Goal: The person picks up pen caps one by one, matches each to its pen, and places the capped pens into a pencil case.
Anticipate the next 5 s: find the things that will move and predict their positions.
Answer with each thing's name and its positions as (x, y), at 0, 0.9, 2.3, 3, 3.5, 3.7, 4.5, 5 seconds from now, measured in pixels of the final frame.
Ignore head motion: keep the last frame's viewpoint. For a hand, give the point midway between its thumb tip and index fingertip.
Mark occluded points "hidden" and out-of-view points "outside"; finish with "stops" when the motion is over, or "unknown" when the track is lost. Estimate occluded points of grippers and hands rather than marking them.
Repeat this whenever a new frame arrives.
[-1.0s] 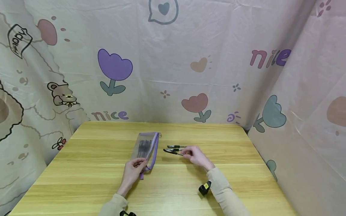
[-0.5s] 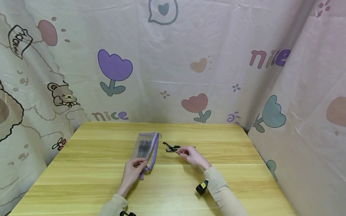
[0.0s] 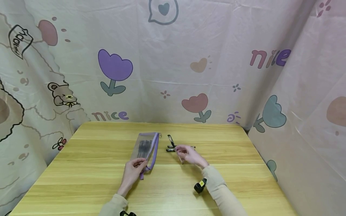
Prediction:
black-capped clear gel pen: (175, 149) (171, 150) (155, 152) (152, 153) hidden hidden hidden hidden
right hand: (172, 153) (166, 153) (151, 154) (146, 154) (145, 154) (144, 154) (149, 155) (164, 155)

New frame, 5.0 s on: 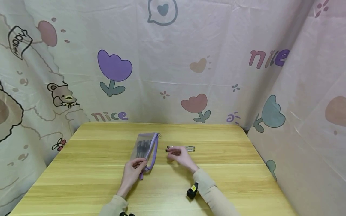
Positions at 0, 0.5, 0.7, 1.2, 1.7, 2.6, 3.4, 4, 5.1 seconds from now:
right hand: (164, 155) (178, 151) (178, 151) (179, 151) (179, 151) (179, 153) (178, 155) (176, 154) (171, 150)

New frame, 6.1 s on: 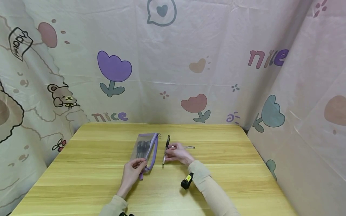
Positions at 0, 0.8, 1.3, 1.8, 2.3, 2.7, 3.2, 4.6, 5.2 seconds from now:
black-capped clear gel pen: (166, 151) (155, 152) (152, 153) (150, 152) (149, 153) hidden hidden hidden hidden
right hand: (162, 152) (150, 152) (148, 153) (146, 153) (145, 154) (150, 152) (167, 149) (178, 148) (178, 148)

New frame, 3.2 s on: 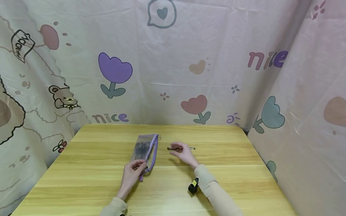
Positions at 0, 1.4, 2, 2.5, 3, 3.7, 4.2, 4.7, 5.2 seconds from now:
black-capped clear gel pen: (181, 148) (181, 148) (181, 148) (181, 149) (181, 151) (178, 151) (177, 149) (176, 149) (172, 150)
right hand: (167, 150) (178, 149) (178, 149) (178, 151) (177, 152) (176, 153) (173, 151) (172, 151) (167, 154)

